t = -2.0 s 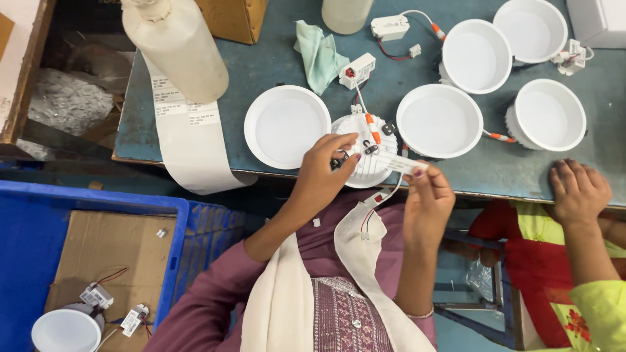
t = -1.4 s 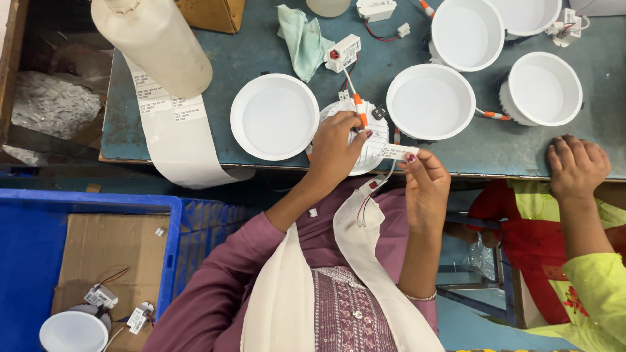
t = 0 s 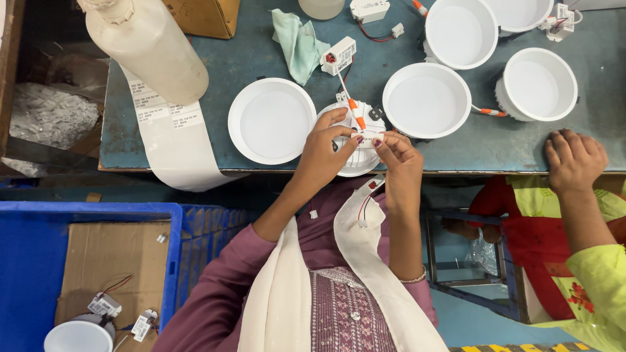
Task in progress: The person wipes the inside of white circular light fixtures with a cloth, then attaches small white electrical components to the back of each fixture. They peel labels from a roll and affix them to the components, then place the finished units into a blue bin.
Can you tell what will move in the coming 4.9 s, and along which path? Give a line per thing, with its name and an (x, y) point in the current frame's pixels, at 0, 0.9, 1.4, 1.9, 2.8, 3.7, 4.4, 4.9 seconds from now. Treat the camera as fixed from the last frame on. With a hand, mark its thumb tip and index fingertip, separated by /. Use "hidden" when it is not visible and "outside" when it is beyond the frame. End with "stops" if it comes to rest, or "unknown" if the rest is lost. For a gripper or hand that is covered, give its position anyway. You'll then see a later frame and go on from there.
right hand: (377, 142)/(375, 141) (376, 139)/(373, 140) (375, 139)/(372, 139) (373, 139)/(371, 139) (372, 137)/(372, 135) (360, 136)/(365, 134) (361, 138)/(366, 137) (363, 141)/(365, 132)

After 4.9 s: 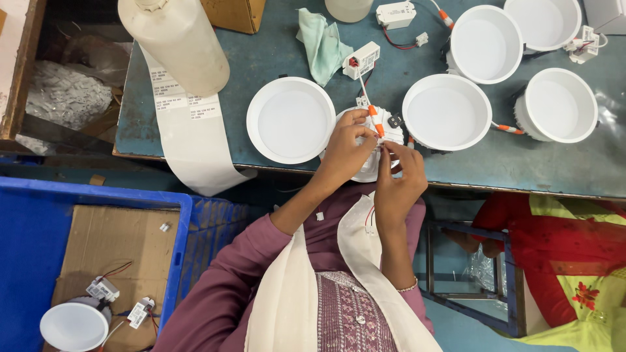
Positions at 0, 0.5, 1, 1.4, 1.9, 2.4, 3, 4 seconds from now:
right hand: (384, 150)/(387, 141) (383, 153)/(384, 141) (384, 157)/(386, 144) (376, 161)/(381, 151) (376, 164)/(379, 152) (386, 152)/(388, 146) (384, 149)/(388, 146) (384, 145)/(385, 142)

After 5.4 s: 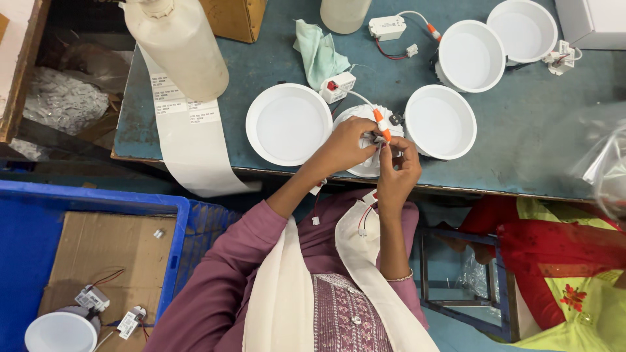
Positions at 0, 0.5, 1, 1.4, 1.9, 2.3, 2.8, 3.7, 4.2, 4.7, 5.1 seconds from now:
white round light fixture with driver: (367, 141) (366, 140) (368, 139) (367, 141) (369, 144) (373, 148) (429, 181) (475, 207) (577, 213) outside (587, 148)
left hand: (376, 146)/(381, 133) (376, 144)/(379, 134) (373, 145)/(376, 133) (377, 144)/(378, 138) (371, 129)/(375, 123) (393, 113)/(399, 114) (431, 125)/(441, 98) (438, 154)/(472, 78) (464, 137)/(520, 62) (549, 10)/(547, 13) (501, 22)/(503, 24)
right hand: (385, 146)/(387, 141) (385, 149)/(388, 144) (385, 150)/(387, 143) (386, 148)/(395, 142) (402, 153)/(405, 146) (395, 166)/(406, 152) (435, 178)/(423, 166) (481, 185)/(467, 177) (539, 184)/(522, 182) (570, 192)/(572, 179) (516, 165)/(518, 155)

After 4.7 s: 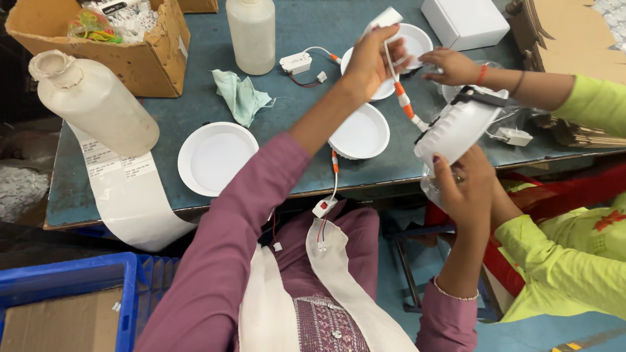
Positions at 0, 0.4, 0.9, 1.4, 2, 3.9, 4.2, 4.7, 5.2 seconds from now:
white round light fixture with driver: (458, 127) (422, 121) (427, 102) (437, 114) (435, 111) (433, 119) stops
white round light fixture with driver: (368, 74) (368, 74) (368, 74) (368, 74) (371, 56) (378, 71) stops
long white label backing strip: (124, 186) (124, 186) (124, 186) (124, 186) (124, 186) (96, 182) (108, 181) (80, 177) (107, 183)
small white printed label: (139, 169) (139, 169) (139, 169) (139, 169) (139, 169) (139, 169) (139, 169) (129, 159) (141, 154)
left hand: (397, 29)/(399, 32) (376, 44)/(380, 45) (402, 45)/(403, 44) (437, 74)/(440, 63) (392, 52)/(388, 50) (94, 156)/(71, 149) (86, 170)/(75, 177) (66, 169)/(84, 176) (113, 166)/(119, 164)
right hand: (440, 158)/(439, 148) (410, 149)/(409, 141) (423, 113)/(431, 113) (421, 114)/(424, 110) (420, 119)/(436, 119) unknown

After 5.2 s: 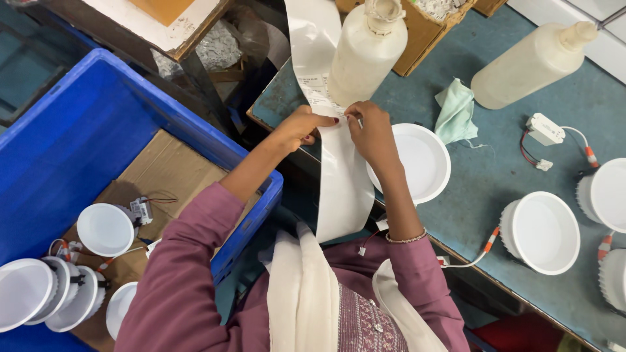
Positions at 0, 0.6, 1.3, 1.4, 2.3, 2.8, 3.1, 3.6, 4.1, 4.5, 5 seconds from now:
white round light fixture with driver: (541, 233) (541, 233) (541, 233) (541, 233) (541, 233) (544, 225) (541, 227) (477, 205) (486, 217) (492, 231) (484, 233)
long white label backing strip: (337, 142) (338, 143) (344, 140) (346, 139) (493, 119) stops
small white printed label: (346, 116) (347, 115) (388, 105) (407, 111) (505, 243) outside outside (559, 323) (542, 296) (553, 204) (545, 244)
left hand: (334, 121)/(335, 119) (336, 121)/(340, 114) (334, 118)/(329, 115) (341, 124)/(331, 120) (498, 240)/(501, 233) (529, 261)/(551, 252) (558, 234)/(558, 233) (518, 178)/(509, 184) (499, 228)/(483, 205) (490, 261)/(475, 265) (573, 198)/(569, 191)
right hand: (349, 119)/(348, 115) (348, 115)/(348, 113) (400, 106)/(395, 106) (419, 114)/(413, 112) (536, 260)/(541, 257) outside outside (585, 344)/(584, 339) (568, 310)/(563, 303) (584, 214)/(580, 211) (573, 254)/(571, 252)

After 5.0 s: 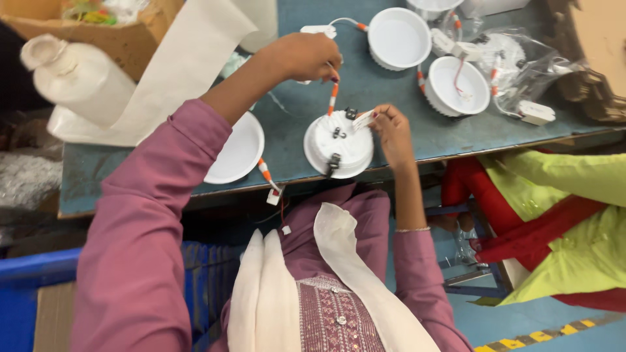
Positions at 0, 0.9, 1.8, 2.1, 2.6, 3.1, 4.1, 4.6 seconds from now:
small white printed label: (363, 121) (356, 120) (328, 107) (328, 108) (327, 107) (326, 107) (331, 103) (331, 103)
left hand: (331, 80)/(328, 76) (321, 103)/(317, 103) (319, 94)/(323, 90) (318, 94)/(324, 90) (316, 95)/(323, 92) (317, 97)/(322, 91) (324, 105)/(324, 92) (324, 105)/(323, 92)
right hand: (375, 115)/(373, 114) (369, 119)/(366, 113) (340, 107)/(340, 105) (339, 104)/(339, 105) (337, 104)/(339, 105) (337, 103)/(339, 104) (338, 102)/(339, 103) (342, 106)/(340, 100)

